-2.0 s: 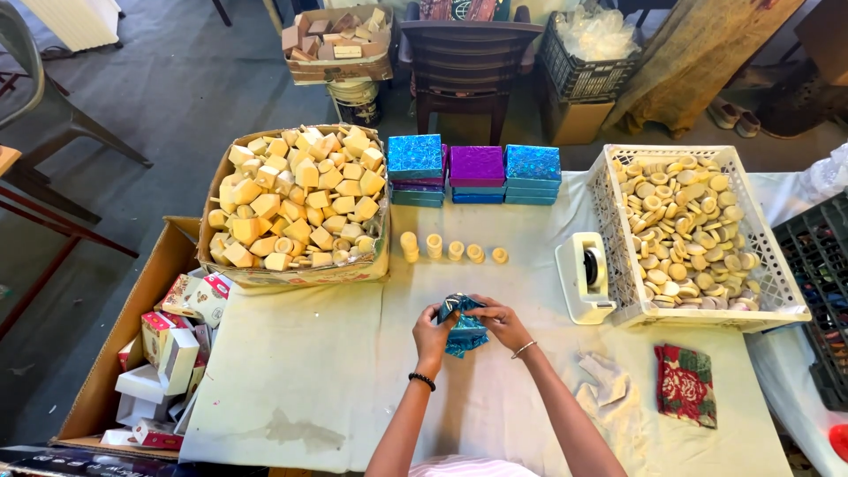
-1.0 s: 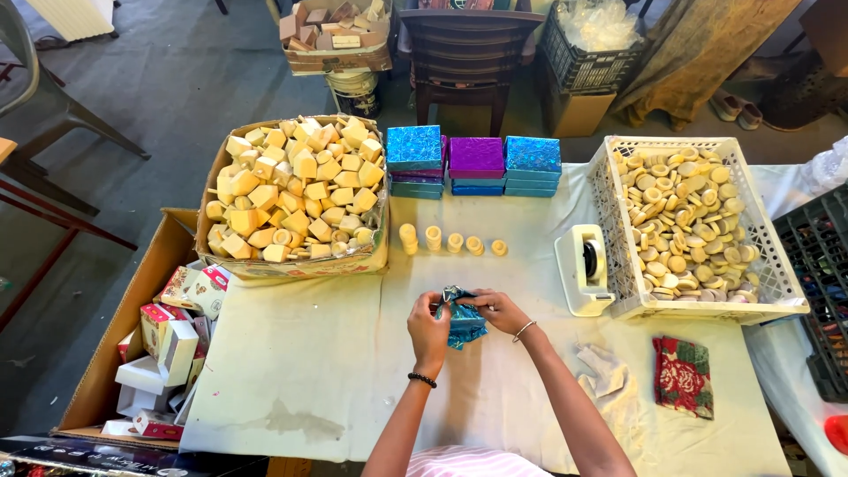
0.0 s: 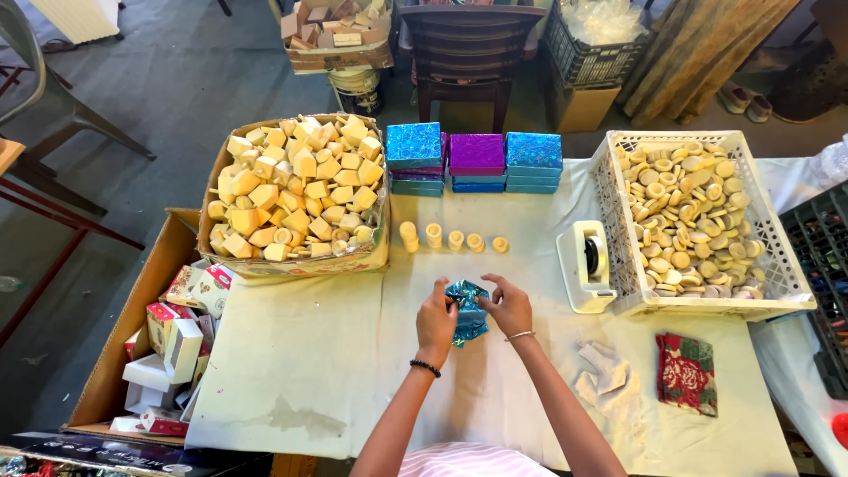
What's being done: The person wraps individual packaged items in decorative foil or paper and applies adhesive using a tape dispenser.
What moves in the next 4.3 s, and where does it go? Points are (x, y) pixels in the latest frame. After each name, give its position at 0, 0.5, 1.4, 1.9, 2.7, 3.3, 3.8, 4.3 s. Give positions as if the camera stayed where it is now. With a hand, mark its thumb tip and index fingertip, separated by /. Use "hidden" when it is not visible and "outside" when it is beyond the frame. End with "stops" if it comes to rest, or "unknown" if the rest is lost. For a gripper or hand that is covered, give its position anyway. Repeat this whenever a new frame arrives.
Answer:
left hand: (453, 302)/(447, 280) (455, 304)/(453, 293) (448, 282)/(452, 289) (453, 283)/(449, 296) (456, 293)/(448, 289) (446, 290)/(446, 285) (455, 302)/(453, 295) (455, 300)/(456, 295)
right hand: (477, 301)/(484, 278) (477, 301)/(475, 286) (471, 293)/(469, 293) (481, 280)/(470, 292) (469, 298)/(467, 289) (465, 295)/(466, 289) (467, 302)/(474, 306) (468, 298)/(473, 297)

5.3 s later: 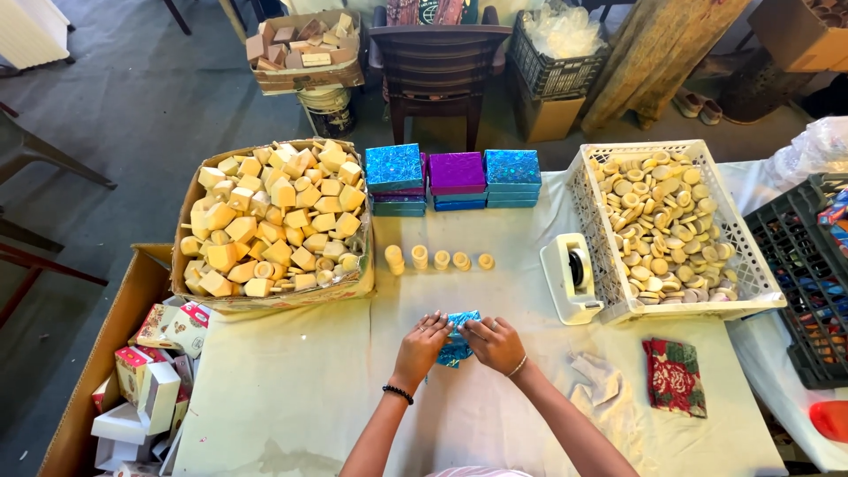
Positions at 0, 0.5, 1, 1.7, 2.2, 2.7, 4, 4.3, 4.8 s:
left hand: (449, 339)/(451, 323) (449, 339)/(451, 325) (453, 339)/(454, 326) (451, 347)/(452, 333) (449, 346)/(450, 332) (448, 341)/(449, 326) (445, 338)/(422, 330) (440, 324)/(433, 336) (465, 341)/(436, 317)
right hand: (469, 337)/(461, 330) (588, 297)/(589, 297) (595, 312)/(595, 314) (506, 356)/(504, 351) (457, 333)/(473, 302) (466, 334)/(486, 304) (467, 360)/(466, 354) (482, 355)/(479, 344) (473, 341)/(486, 312)

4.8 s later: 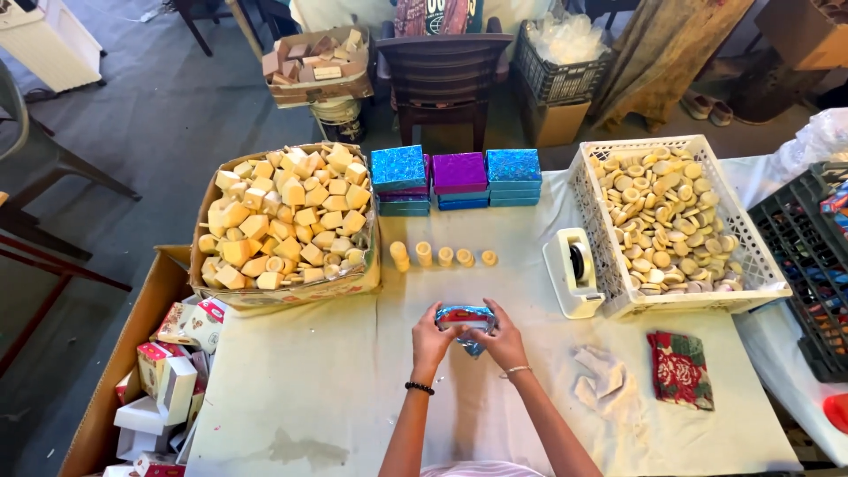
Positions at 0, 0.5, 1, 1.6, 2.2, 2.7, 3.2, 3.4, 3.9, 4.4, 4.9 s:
box wrapped in shiny blue foil: (466, 326) (459, 317) (452, 309) (448, 318) (452, 312) (458, 303) (458, 302) (459, 299) (461, 295) (462, 294) (469, 298)
left hand: (465, 322)/(438, 301) (435, 302)/(436, 303) (467, 338)/(464, 310) (473, 350)/(461, 320) (470, 341)/(461, 318) (472, 320)/(465, 299) (473, 330)/(469, 298) (475, 336)/(472, 300) (471, 331)/(472, 297) (477, 319)/(476, 295) (480, 321)/(477, 329)
right hand: (473, 322)/(487, 295) (477, 297)/(473, 296) (471, 292)/(467, 296) (465, 316)/(465, 318) (463, 321)/(466, 325) (472, 299)/(500, 279) (489, 302)/(494, 293) (486, 309)/(490, 312) (483, 312)/(484, 322) (486, 307)/(483, 324) (489, 314)/(493, 324)

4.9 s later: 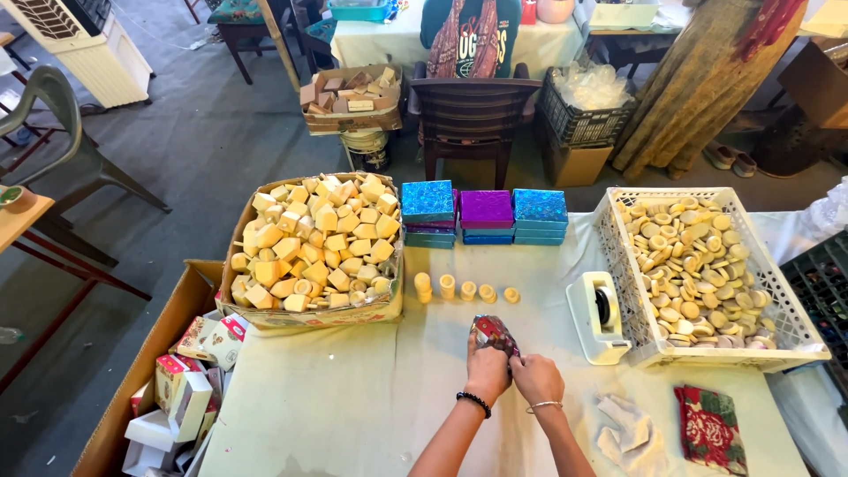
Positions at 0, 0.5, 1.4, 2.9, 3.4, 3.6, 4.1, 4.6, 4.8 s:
box wrapped in shiny blue foil: (493, 339) (504, 363) (496, 380) (496, 378) (469, 392) (465, 391) (487, 368) (499, 374) (502, 381)
left hand: (503, 364)/(500, 372) (524, 390)/(505, 391) (497, 402)/(497, 374) (506, 394)/(504, 364) (475, 437)/(469, 408) (481, 431)/(475, 402) (503, 391)/(502, 362) (497, 393)/(499, 360) (490, 390)/(498, 370)
right hand: (515, 357)/(517, 369) (543, 331)/(543, 348) (489, 350)/(490, 354) (492, 348)/(506, 327) (455, 402)/(460, 401) (462, 397)/(470, 371) (502, 362)/(509, 367) (547, 329)/(554, 323) (512, 418)/(502, 362)

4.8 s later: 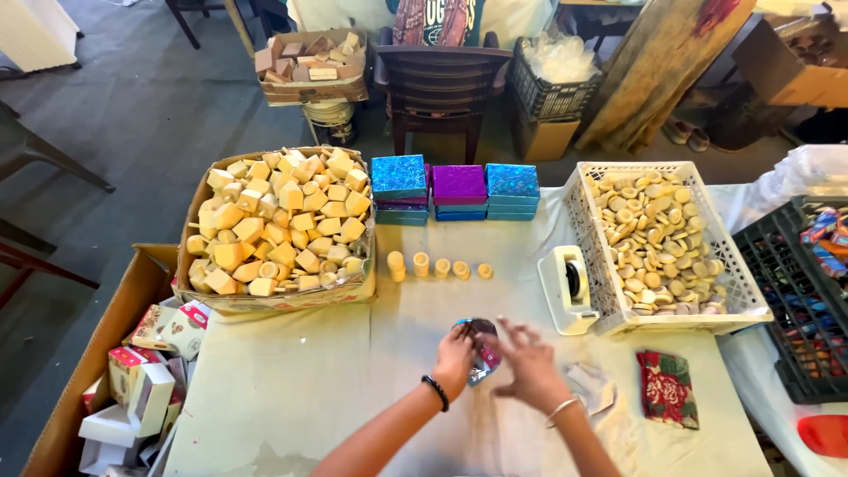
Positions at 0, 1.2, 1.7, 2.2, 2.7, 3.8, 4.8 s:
left hand: (467, 360)/(474, 340) (472, 352)/(466, 350) (468, 379)/(454, 332) (465, 359)/(467, 321) (463, 363)/(462, 333) (463, 368)/(458, 341) (445, 366)/(447, 361)
right hand: (490, 384)/(481, 332) (503, 367)/(489, 349) (500, 356)/(499, 346) (488, 350)/(496, 339) (489, 354)/(486, 345) (472, 366)/(480, 337) (471, 370)/(479, 348)

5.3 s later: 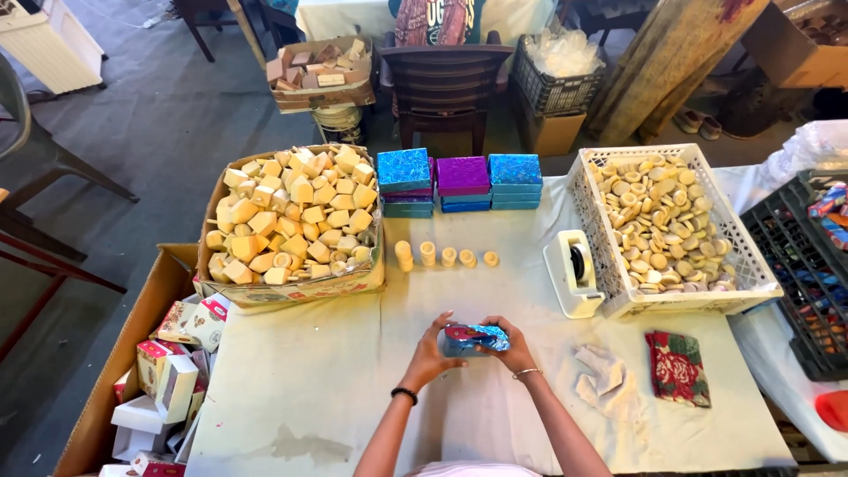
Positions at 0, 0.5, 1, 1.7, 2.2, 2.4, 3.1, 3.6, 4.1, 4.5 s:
left hand: (470, 367)/(451, 313) (470, 352)/(457, 326) (472, 354)/(459, 328) (472, 351)/(458, 324) (471, 347)/(462, 325) (472, 347)/(462, 325) (470, 344)/(461, 323) (471, 342)/(461, 322) (464, 328)/(460, 325) (461, 320)/(459, 309)
right hand: (474, 349)/(482, 326) (504, 361)/(487, 326) (495, 336)/(498, 323) (485, 326)/(487, 323) (505, 351)/(502, 340) (502, 339)/(504, 330) (471, 348)/(488, 315) (475, 333)/(480, 324) stops

